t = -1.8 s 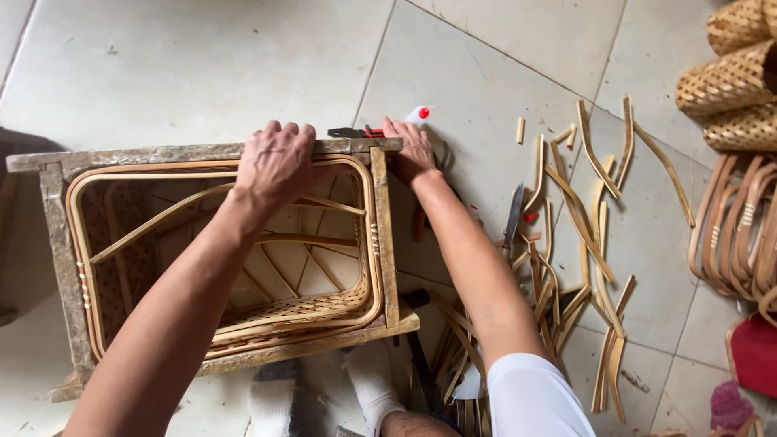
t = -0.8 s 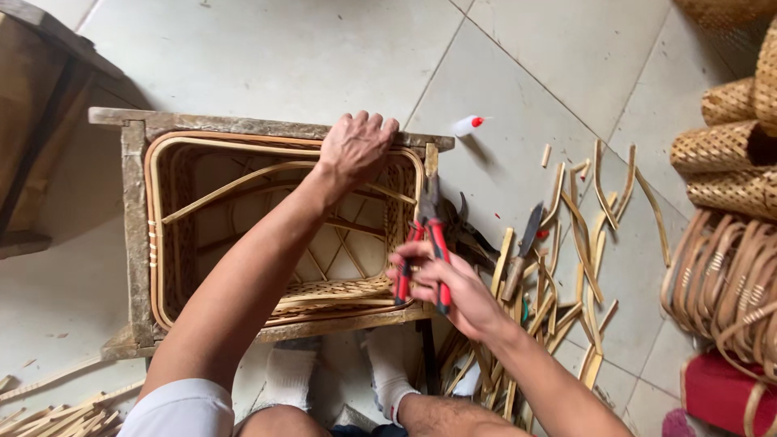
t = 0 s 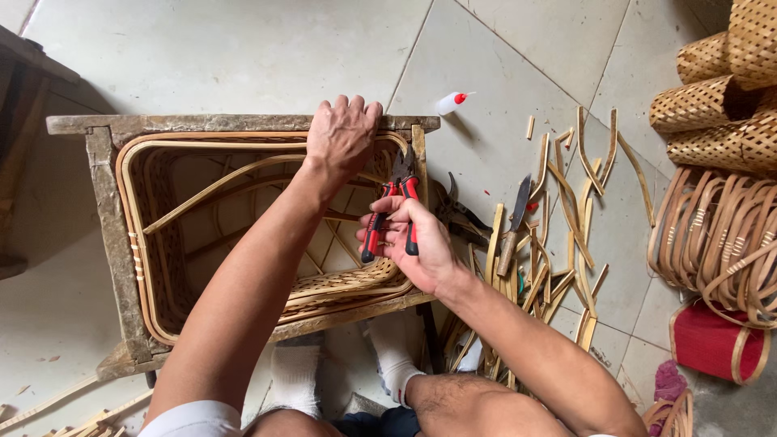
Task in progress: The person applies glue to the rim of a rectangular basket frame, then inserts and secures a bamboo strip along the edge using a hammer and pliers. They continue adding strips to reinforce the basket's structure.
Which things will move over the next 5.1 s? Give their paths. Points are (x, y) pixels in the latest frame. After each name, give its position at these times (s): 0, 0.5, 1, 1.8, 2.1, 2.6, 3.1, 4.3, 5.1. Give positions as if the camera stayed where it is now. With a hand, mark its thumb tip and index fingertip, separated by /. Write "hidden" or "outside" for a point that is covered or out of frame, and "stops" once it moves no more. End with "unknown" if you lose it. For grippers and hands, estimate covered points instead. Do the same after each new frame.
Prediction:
red-handled pliers: (396, 206) (455, 220) (545, 303) (351, 337) (364, 338) (559, 380) (415, 280) hidden hidden
rectangular woven basket in wooden frame: (261, 233) (254, 219) (259, 221) (246, 240) (241, 237) (246, 212) (252, 225) (261, 222) (249, 230)
curved bamboo strip: hidden hidden hidden hidden hidden hidden hidden (511, 291) (191, 219)
left hand: (364, 126)/(364, 115) (360, 131)/(360, 102) (388, 248)/(386, 249) (409, 270)/(391, 265) (410, 269)/(391, 264) (330, 334)/(337, 277) (299, 332)/(314, 284) (115, 307)/(42, 297) (93, 292)/(50, 275)
right hand: (397, 213)/(378, 206) (458, 244)/(430, 236) (543, 341)/(518, 311) (363, 343)/(346, 317) (374, 350)/(359, 336) (533, 405)/(518, 383) (419, 305)/(426, 303) (565, 224)/(571, 213) (85, 232)/(50, 213)

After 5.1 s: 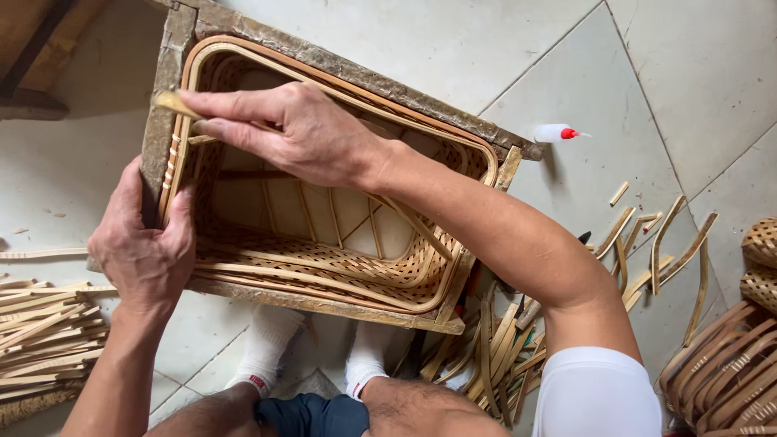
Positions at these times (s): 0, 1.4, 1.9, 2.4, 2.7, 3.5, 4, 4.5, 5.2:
rectangular woven basket in wooden frame: (334, 182) (347, 175) (329, 171) (313, 167) (305, 165) (345, 176) (350, 170) (335, 168) (320, 180)
curved bamboo strip: (316, 164) (328, 172) (350, 163) stops
curved bamboo strip: (488, 352) hidden (488, 338) (628, 284) (268, 155) (290, 201) (304, 188) (311, 168) (350, 184)
right hand: (213, 136)/(186, 102) (239, 172)/(241, 151) (492, 310)/(492, 307) (624, 291)/(651, 259) (199, 164)/(156, 116) (186, 211)/(158, 191) (194, 213)/(180, 194) (247, 182)/(246, 132) (464, 248)/(486, 228)

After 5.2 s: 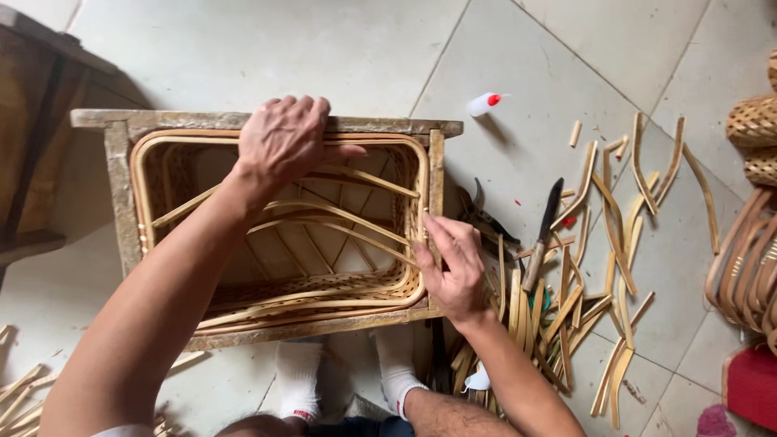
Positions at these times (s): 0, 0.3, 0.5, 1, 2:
rectangular woven basket in wooden frame: (279, 227) (266, 223) (300, 222) (303, 224) (306, 221)
left hand: (360, 156)/(309, 124) (355, 150)/(304, 123) (346, 153)/(299, 125) (300, 269)/(283, 211) (283, 326)/(300, 276)
right hand: (415, 242)/(425, 218) (431, 242)/(442, 222) (544, 229)/(549, 219) (560, 236)/(553, 227) (586, 274)/(591, 270)

